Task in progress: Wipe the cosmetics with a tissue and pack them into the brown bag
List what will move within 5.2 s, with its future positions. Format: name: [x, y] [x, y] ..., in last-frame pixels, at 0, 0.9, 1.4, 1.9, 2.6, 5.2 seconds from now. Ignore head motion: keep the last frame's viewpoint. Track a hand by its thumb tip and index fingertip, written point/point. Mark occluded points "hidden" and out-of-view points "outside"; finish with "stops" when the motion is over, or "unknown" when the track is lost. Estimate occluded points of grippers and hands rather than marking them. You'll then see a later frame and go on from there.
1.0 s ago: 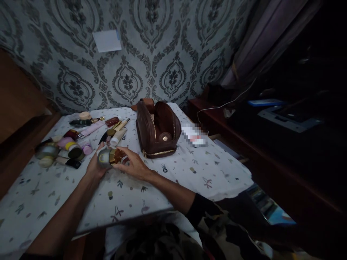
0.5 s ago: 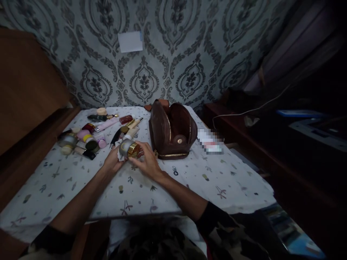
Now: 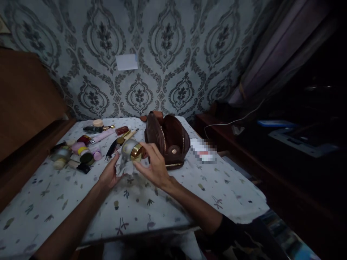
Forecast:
frosted jar with gold lid: [133, 151] hidden hidden [166, 133] stops
small cream-colored jar: [60, 163] [60, 163] [60, 163] [60, 163] [60, 163] [50, 163]
left hand: [120, 153]/[128, 150] [127, 156]/[129, 154] [130, 157]/[133, 157] [128, 156]/[130, 155] [120, 151]/[124, 152] unknown
right hand: [136, 159]/[139, 141] [160, 134]/[160, 132] [161, 119]/[164, 115] [158, 125]/[160, 124] [139, 170]/[147, 178] [31, 161]/[31, 161]

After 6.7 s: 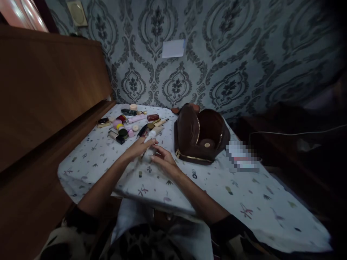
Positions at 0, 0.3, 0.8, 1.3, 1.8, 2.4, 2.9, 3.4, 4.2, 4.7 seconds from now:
frosted jar with gold lid: [150, 153] [153, 148] [156, 143] [166, 147] [162, 144] [165, 144] [165, 146] [160, 148] [164, 146] [166, 148]
white tissue: [149, 143] [155, 136] [152, 138] [160, 145] [155, 143] [160, 143] [159, 147] [153, 139] [159, 145] [159, 149]
left hand: [157, 140]/[157, 144] [155, 126]/[165, 135] [150, 130]/[160, 133] [163, 143]/[167, 136] [155, 132]/[163, 132] [162, 140]/[163, 131] [163, 139]/[167, 138] [156, 132]/[158, 135] [163, 139]/[163, 137] [164, 139]/[168, 140]
right hand: [151, 156]/[150, 146] [162, 146]/[158, 143] [160, 146]/[161, 140] [165, 146]/[167, 143] [166, 144]/[165, 142] [170, 140]/[165, 139] [169, 143]/[167, 139] [167, 142]/[162, 143] [170, 141]/[164, 140] [170, 141]/[164, 138]

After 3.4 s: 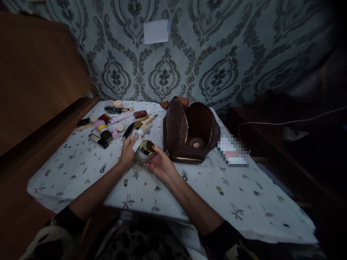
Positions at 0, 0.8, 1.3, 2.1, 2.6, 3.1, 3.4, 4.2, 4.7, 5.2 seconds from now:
white tissue: [137, 142] [143, 149] [143, 154] [142, 153] [138, 146] [143, 153] [137, 145] [136, 146] [143, 153] [136, 149]
left hand: [138, 134]/[142, 136] [146, 142]/[148, 138] [146, 142]/[153, 141] [145, 140]/[151, 141] [141, 136]/[144, 139] [145, 140]/[150, 140] [142, 137]/[143, 138] [142, 138]/[142, 137] [145, 139]/[149, 140] [143, 138]/[147, 141]

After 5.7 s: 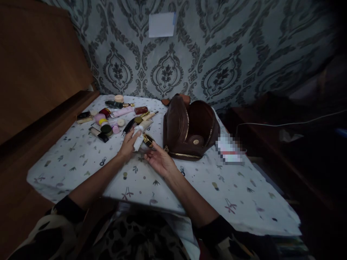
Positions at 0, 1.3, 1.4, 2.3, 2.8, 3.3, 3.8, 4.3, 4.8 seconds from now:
frosted jar with gold lid: [146, 143] [152, 141] [152, 141] [144, 144] [148, 141] [153, 139] [151, 138] [151, 144] [143, 143]
white tissue: [138, 140] [145, 145] [144, 145] [136, 143] [140, 140] [148, 144] [146, 142] [142, 140] [136, 138]
left hand: [142, 130]/[143, 131] [151, 140]/[151, 132] [151, 140]/[151, 133] [142, 133]/[140, 132] [141, 129]/[147, 130] [154, 150]/[149, 129] [150, 145]/[147, 130] [144, 136]/[144, 133] [142, 130]/[144, 129]
right hand: [150, 141]/[151, 143] [157, 139]/[155, 139] [157, 138]/[153, 139] [147, 144]/[148, 139] [149, 143]/[152, 142] [158, 135]/[152, 140] [152, 138]/[149, 142] [145, 149]/[149, 138] [146, 147]/[153, 140]

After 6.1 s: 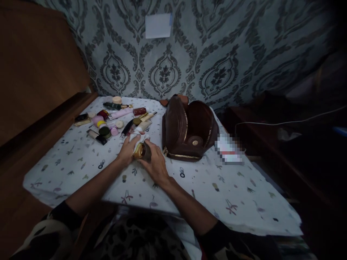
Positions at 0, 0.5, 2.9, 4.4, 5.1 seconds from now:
frosted jar with gold lid: [142, 152] [142, 147] [205, 112] [185, 120] [187, 121]
white tissue: [137, 141] [135, 148] [148, 158] [154, 164] [154, 166]
left hand: [142, 134]/[142, 133] [141, 133]/[143, 136] [154, 141]/[153, 147] [160, 152]/[160, 158] [160, 153]/[160, 159]
right hand: [138, 159]/[141, 141] [139, 154]/[146, 139] [198, 122]/[204, 107] [180, 131]/[185, 120] [186, 129]/[189, 117]

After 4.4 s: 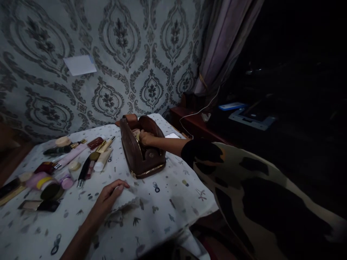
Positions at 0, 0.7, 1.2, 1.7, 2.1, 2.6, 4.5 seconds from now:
frosted jar with gold lid: [139, 137] [140, 139] [141, 144] hidden hidden hidden [144, 146]
white tissue: [123, 201] [123, 202] [123, 203] [117, 201] [93, 192] outside hidden
black and gold makeup case: [9, 188] [9, 188] [9, 188] [9, 188] [9, 188] [9, 188] [87, 183]
left hand: [124, 183]/[128, 189] [124, 185]/[128, 190] [124, 184]/[129, 188] [120, 184]/[126, 187] [84, 174]/[92, 177] outside [95, 186]/[93, 169]
right hand: [140, 148]/[141, 136] [142, 145]/[142, 133] [146, 150]/[144, 145] [140, 133]/[143, 137] [105, 194]/[111, 199] [95, 198]/[103, 205] [96, 200]/[102, 205]

